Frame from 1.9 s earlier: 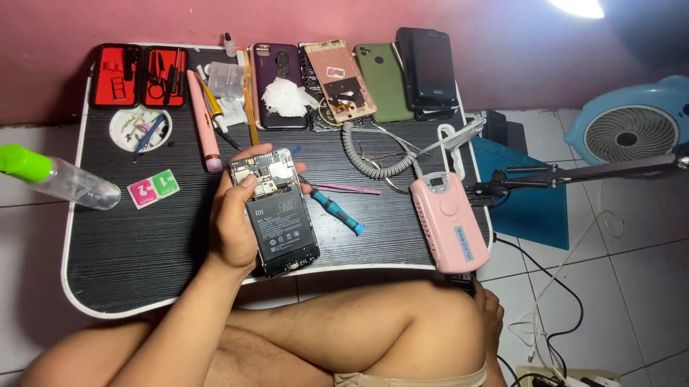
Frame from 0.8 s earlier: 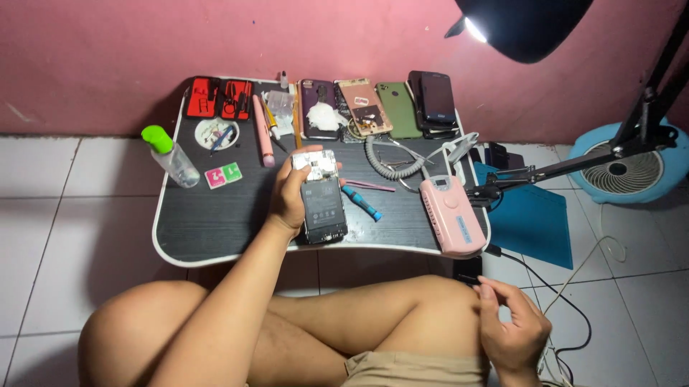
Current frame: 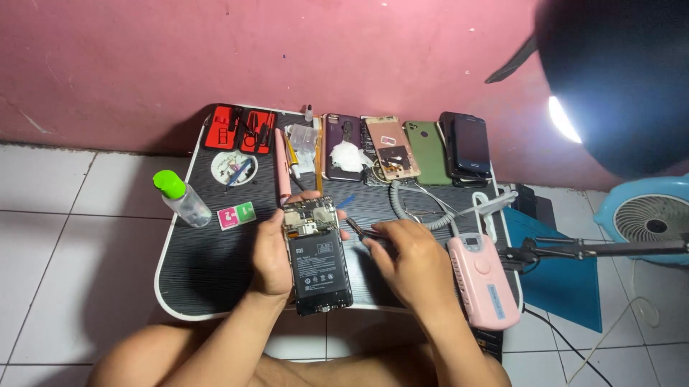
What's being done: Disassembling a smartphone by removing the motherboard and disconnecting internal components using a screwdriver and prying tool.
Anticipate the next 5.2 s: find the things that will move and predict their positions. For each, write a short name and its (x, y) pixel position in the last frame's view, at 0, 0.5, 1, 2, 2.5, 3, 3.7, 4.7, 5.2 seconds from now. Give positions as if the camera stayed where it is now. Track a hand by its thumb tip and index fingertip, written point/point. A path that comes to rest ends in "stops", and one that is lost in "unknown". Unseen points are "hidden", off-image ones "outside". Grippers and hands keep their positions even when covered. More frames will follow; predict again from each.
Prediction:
opened smartphone with exposed battery: (318, 256) (272, 217) (320, 240) (339, 246) stops
phone motherboard: (311, 216) (259, 179) (319, 206) (340, 215) stops
blue plastic pry tool: (346, 201) (334, 191) (384, 223) (391, 218) (391, 211) (389, 212) (386, 213) (387, 210) (383, 207)
left hand: (278, 216)/(319, 193) (221, 176)/(265, 157) (293, 201)/(331, 190) (309, 205)/(353, 203) (320, 206)/(361, 202) stops
right hand: (372, 243)/(374, 229) (344, 192)/(342, 191) (379, 229)/(395, 220) (392, 222)/(401, 221) (392, 216)/(404, 222) (393, 217)/(404, 221) (388, 221)/(402, 230) (392, 219)/(402, 217) (393, 219)/(399, 218)

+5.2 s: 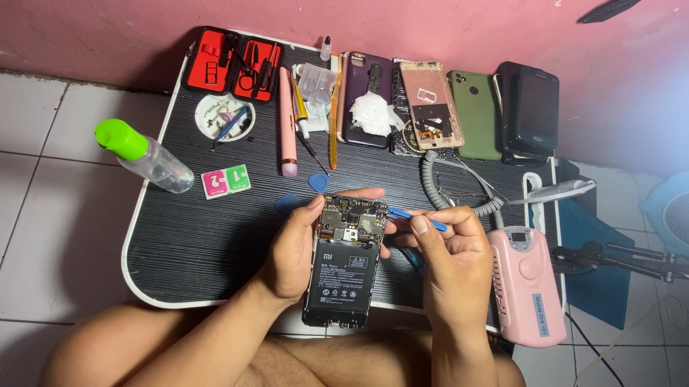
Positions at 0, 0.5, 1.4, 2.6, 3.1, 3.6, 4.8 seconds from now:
opened smartphone with exposed battery: (346, 262) (341, 260) (325, 241) (314, 230) (297, 217) (328, 236) (334, 242)
phone motherboard: (353, 218) (347, 215) (325, 194) (312, 180) (292, 165) (331, 189) (343, 200)
blue plastic pry tool: (417, 219) (439, 225) (355, 239) stops
pink tweezers: hidden (398, 216) (395, 213) (413, 209) (385, 198) (400, 219) (395, 212)
left hand: (321, 197)/(380, 195) (315, 195)/(376, 192) (288, 178)/(350, 167) (272, 162)/(340, 152) (248, 148)/(320, 137) (296, 168)/(358, 164) (313, 178)/(371, 177)
right hand: (421, 221)/(428, 220) (447, 221)/(453, 202) (411, 224)/(414, 215) (409, 232)/(419, 213) (379, 210)/(393, 199) (411, 236)/(402, 210) (414, 225)/(406, 222)

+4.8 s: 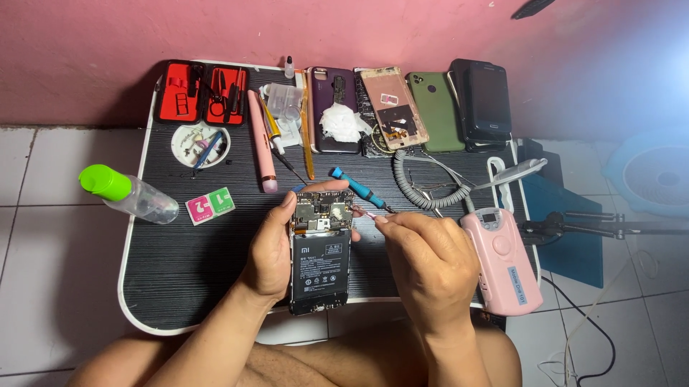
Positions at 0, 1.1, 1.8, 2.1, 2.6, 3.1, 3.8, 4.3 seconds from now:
opened smartphone with exposed battery: (321, 250) (306, 241) (305, 242) (315, 253) (318, 261) (270, 220) (245, 203) (304, 212)
phone motherboard: (323, 211) (300, 196) (282, 202) (307, 216) (316, 218) (350, 228) (321, 254) hidden
pink tweezers: (371, 215) (420, 122) (366, 220) hidden hidden hidden (394, 232) (394, 232)
left hand: (292, 194)/(346, 185) (265, 181)/(322, 171) (266, 182)/(323, 170) (285, 194)/(340, 181) (293, 194)/(351, 188) (201, 165)/(275, 149) (165, 171)/(214, 128) (228, 192)/(265, 145)
right hand: (390, 224)/(382, 222) (428, 127)/(425, 127) (378, 230)/(382, 223) (380, 214)/(378, 195) (351, 214)/(349, 204) (382, 240)/(384, 233) (352, 267)/(354, 259) (356, 275)/(378, 224)

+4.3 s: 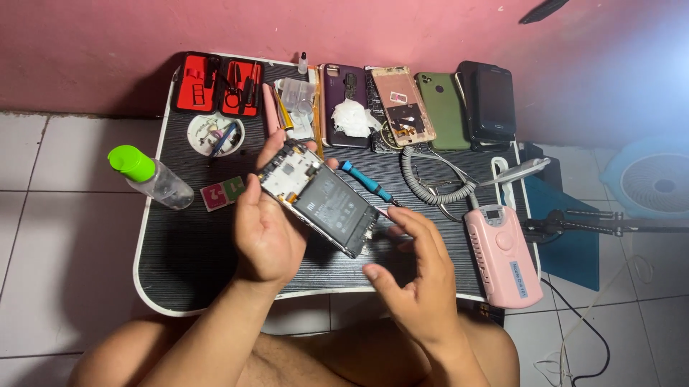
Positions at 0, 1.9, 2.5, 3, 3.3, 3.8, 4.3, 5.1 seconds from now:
opened smartphone with exposed battery: (320, 200) (255, 230) (254, 222) (247, 216) (250, 227) stops
phone motherboard: hidden (369, 242) (369, 233) (367, 235) (383, 242) (368, 214) (360, 218) (376, 236)
blue plastic pry tool: (357, 197) (357, 197) (357, 197) (357, 197) (357, 197) (357, 197) (394, 193) (411, 214)
left hand: (249, 178)/(284, 135) outside (312, 290)/(308, 232) (252, 273)/(287, 216) (355, 253)/(365, 216) (343, 224)/(348, 219) (345, 225)/(352, 223) (351, 229)/(349, 207)
right hand: (369, 262)/(390, 214) (245, 280)/(287, 240) (344, 266)/(354, 223) (352, 256)/(360, 216) (370, 250)/(375, 215) (379, 219)/(386, 206) (404, 207)/(408, 203) (405, 225)/(414, 202)

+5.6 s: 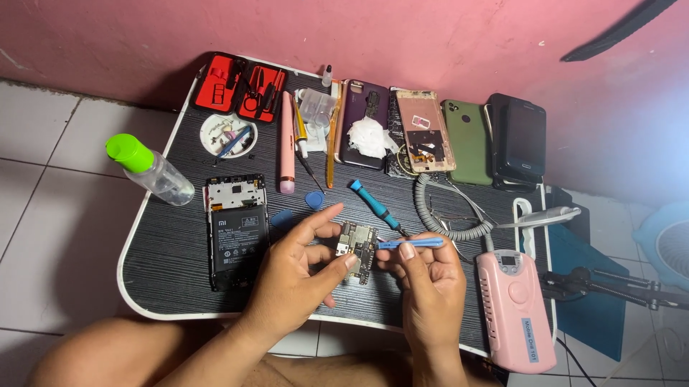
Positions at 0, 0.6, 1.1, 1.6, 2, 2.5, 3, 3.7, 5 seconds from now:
phone motherboard: (356, 252) (352, 246) (347, 239) (355, 236) (356, 235) (358, 236) (357, 239) (360, 242) (358, 231)
blue plastic pry tool: (410, 243) (385, 260) (369, 263) (366, 265) (366, 266) (370, 266) (383, 259) (411, 251) hidden
left hand: (353, 261)/(341, 205) (353, 261)/(344, 213) (354, 258)/(341, 211) (347, 255)/(348, 221) (348, 252)/(347, 224) (350, 253)/(350, 228) (351, 253)/(353, 229) (353, 254)/(352, 231) (345, 247)/(342, 220)
right hand: (405, 246)/(409, 243) (373, 260)/(385, 255) (363, 268)/(372, 266) (361, 274)/(367, 266) (363, 273)/(369, 266) (366, 271)/(370, 266) (375, 264)/(384, 260) (401, 250)/(404, 243) (387, 260)/(392, 251)

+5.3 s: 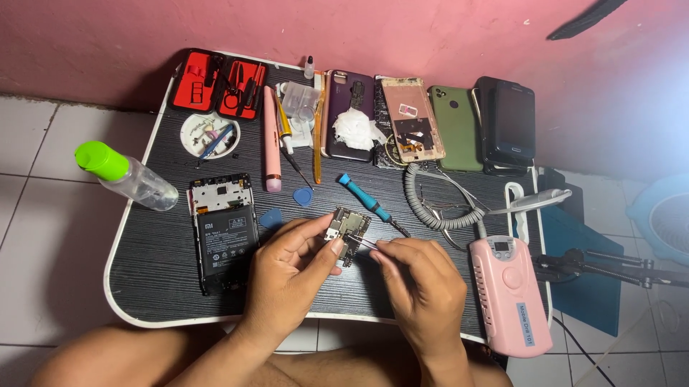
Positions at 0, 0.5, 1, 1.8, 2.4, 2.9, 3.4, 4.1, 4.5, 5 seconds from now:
phone motherboard: (347, 234) (346, 234) (343, 233) (334, 223) (331, 219) (320, 228) (302, 229) (323, 240) (328, 245) (333, 249)
pink tweezers: (364, 243) (382, 236) (386, 241) (415, 98) (423, 79) (375, 234) stops
small black camera module: (354, 240) (368, 226) (371, 225) (406, 92) hidden hidden hidden hidden hidden hidden
left hand: (338, 246)/(335, 218) (339, 245)/(334, 221) (338, 241)/(330, 223) (330, 227)/(321, 211) (328, 222)/(320, 204) (313, 223)/(324, 207) (281, 193)/(331, 210) (295, 219)/(342, 209) (297, 220)/(345, 214) (307, 224)/(352, 218)
right hand: (376, 258)/(380, 248) (389, 253)/(392, 244) (392, 255)/(394, 251) (427, 104)/(422, 109) (436, 89)/(430, 94) (388, 248)/(392, 238) (358, 255)/(368, 249) (363, 264)/(365, 248) (351, 265)/(351, 253) (358, 266)/(361, 254)

